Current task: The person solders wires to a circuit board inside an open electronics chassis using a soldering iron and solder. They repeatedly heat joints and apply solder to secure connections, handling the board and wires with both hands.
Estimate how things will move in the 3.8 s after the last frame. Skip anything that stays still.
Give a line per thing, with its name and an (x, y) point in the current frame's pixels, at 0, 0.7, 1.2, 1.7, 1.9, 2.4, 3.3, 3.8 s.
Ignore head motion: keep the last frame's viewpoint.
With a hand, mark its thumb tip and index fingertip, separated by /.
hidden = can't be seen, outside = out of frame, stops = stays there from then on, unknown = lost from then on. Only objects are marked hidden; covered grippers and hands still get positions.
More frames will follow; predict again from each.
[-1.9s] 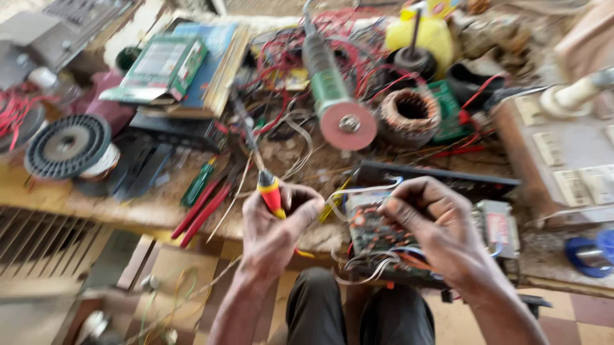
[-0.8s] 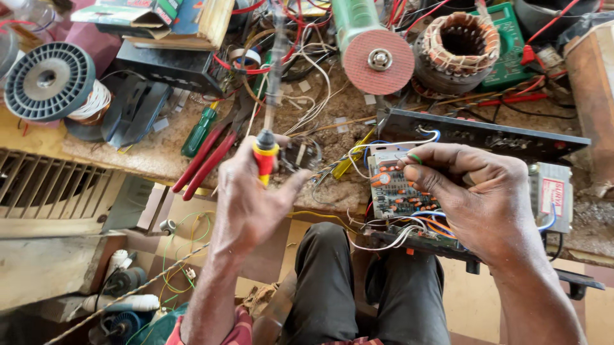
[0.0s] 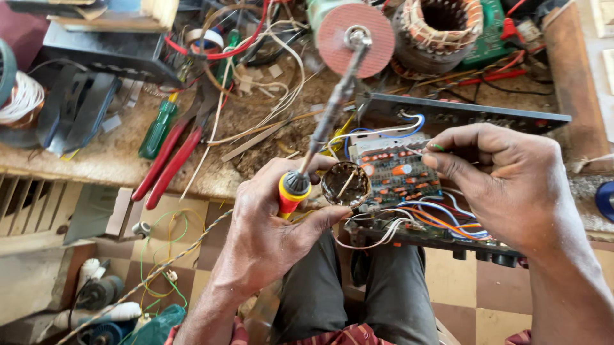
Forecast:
soldering iron with red and yellow handle: (295, 186) (373, 156) (377, 158) (325, 153) (296, 166) (288, 227) (342, 225) (342, 220)
small round flux tin: (346, 184) (403, 165) (406, 165) (403, 169) stops
thin green wire: (435, 149) (442, 155) (434, 163) (433, 162) (430, 159) (432, 156) (429, 159) (420, 165)
left hand: (342, 215)/(325, 166) (399, 192)/(392, 133) (395, 198)/(396, 138) (367, 177)/(348, 164) (335, 200)/(298, 178) (298, 299)/(307, 271) (328, 279)/(297, 225) (328, 248)/(320, 224)
right hand: (433, 156)/(434, 144) (446, 163)/(438, 154) (436, 173)/(436, 159) (433, 171)/(434, 158) (432, 169)/(435, 157) (433, 167)/(436, 153) (429, 170)/(433, 153) (428, 175)/(429, 159)

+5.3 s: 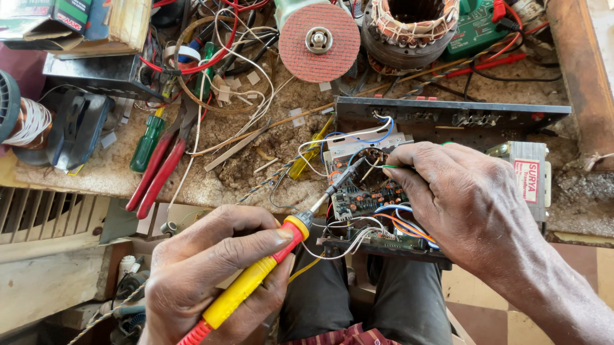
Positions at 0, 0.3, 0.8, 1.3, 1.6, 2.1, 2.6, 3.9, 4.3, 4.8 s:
soldering iron with red and yellow handle: (298, 225) (303, 226) (301, 226) (295, 233) (282, 234) (271, 251) (221, 216) (288, 249) (298, 245) (301, 245)
thin green wire: (390, 167) (390, 167) (389, 169) (390, 169) (402, 154) (406, 161) (391, 181) stops
left hand: (287, 257)/(287, 235) (297, 263)/(298, 238) (293, 259)/(295, 236) (287, 267)/(285, 244) (275, 271)/(269, 250) (259, 287)/(253, 267) (173, 236)/(196, 213) (278, 276)/(266, 253) (287, 276)/(279, 254) (291, 276)/(284, 252)
right hand: (398, 179)/(398, 162) (397, 180)/(396, 162) (398, 182)/(397, 164) (396, 180)/(398, 165) (409, 168)/(399, 143) (408, 174)/(417, 168) (399, 188)/(401, 183) (406, 199)/(406, 188) stops

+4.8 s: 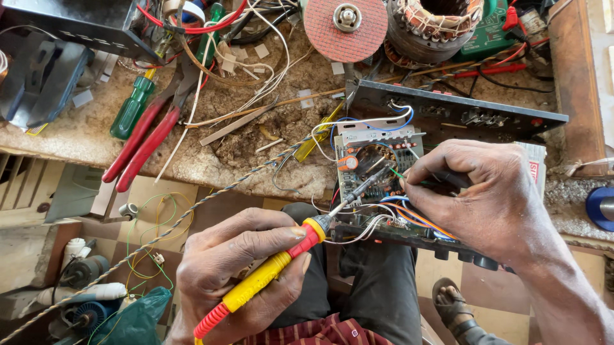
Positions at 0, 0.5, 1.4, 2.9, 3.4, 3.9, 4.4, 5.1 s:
soldering iron with red and yellow handle: (317, 227) (317, 227) (315, 229) (375, 180) (400, 161) (429, 148) (425, 142) (423, 142)
thin green wire: (397, 173) (397, 173) (398, 173) (461, 127) (455, 120) (459, 118) stops
thin white wire: (414, 154) (413, 153) (414, 151) (497, 95) (528, 99) (532, 99) stops
left hand: (303, 258)/(301, 233) (303, 258)/(301, 233) (300, 256)/(298, 236) (357, 207)/(363, 181) (385, 187)/(393, 162) (412, 183)/(424, 159) (402, 175)/(420, 151) (401, 176)/(418, 152)
right hand: (411, 187)/(412, 181) (410, 187)/(411, 182) (409, 185)/(412, 179) (474, 138)/(477, 127) (466, 136)/(472, 127) stops

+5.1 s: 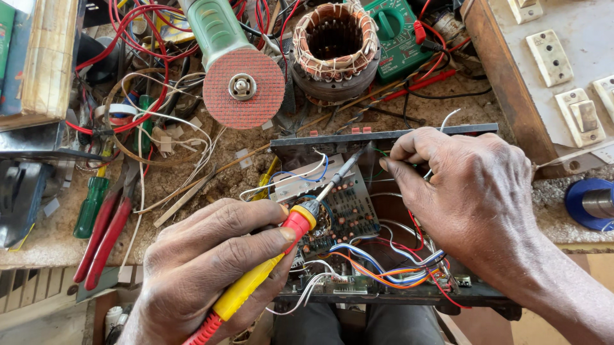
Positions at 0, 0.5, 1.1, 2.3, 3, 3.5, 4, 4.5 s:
left hand: (294, 253)/(290, 234) (289, 264)/(292, 237) (282, 293)/(295, 242) (287, 266)/(293, 238) (282, 298)/(297, 246) (282, 301)/(299, 247) (282, 307)/(299, 246) (279, 312)/(295, 247)

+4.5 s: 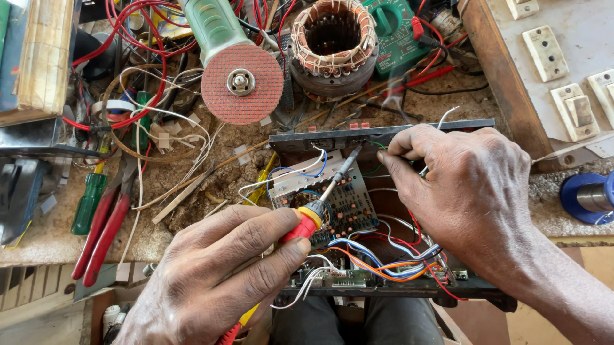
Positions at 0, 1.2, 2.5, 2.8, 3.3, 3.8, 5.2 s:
soldering iron with red and yellow handle: (311, 214) (287, 238) (232, 291) (234, 295) (239, 299) (242, 312) outside
thin white wire: (444, 115) (446, 114) (450, 110) (450, 112) (448, 111) (452, 111) (442, 204)
left hand: (282, 303)/(299, 238) (267, 287)/(273, 267) outside/(206, 331) outside/(209, 336) (237, 344)/(215, 338) outside outside
right hand: (384, 160)/(396, 152) (382, 159)/(394, 152) (384, 156)/(398, 151) (385, 157)/(398, 150) (385, 156)/(398, 149) (386, 160)/(401, 152) (428, 218)/(450, 251)

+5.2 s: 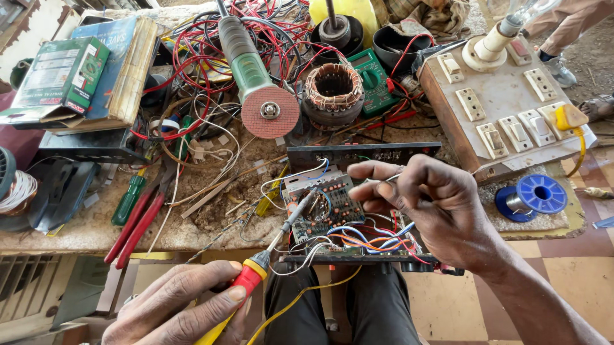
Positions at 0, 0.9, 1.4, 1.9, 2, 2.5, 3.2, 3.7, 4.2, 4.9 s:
soldering iron with red and yellow handle: (257, 265) (265, 223) (274, 201) (283, 196) (286, 195) (301, 185) (303, 177) (303, 177) (304, 182) (304, 184)
thin white wire: (393, 177) (366, 169) (353, 163) stops
left hand: (250, 303)/(240, 284) (258, 255)/(252, 237) (270, 228)/(264, 207) (277, 227)/(274, 202) (280, 227)/(278, 201) (292, 213)/(292, 189) (297, 202)/(296, 183) (297, 202)/(295, 183) (292, 212)/(296, 190) (294, 214)/(297, 188)
right hand: (387, 188)/(398, 204) (383, 175)/(364, 160) (370, 175)/(360, 163) (363, 174)/(380, 166) (363, 176)/(382, 174) (359, 171)/(380, 175) (360, 171)/(378, 174) (360, 170)/(379, 173) stops

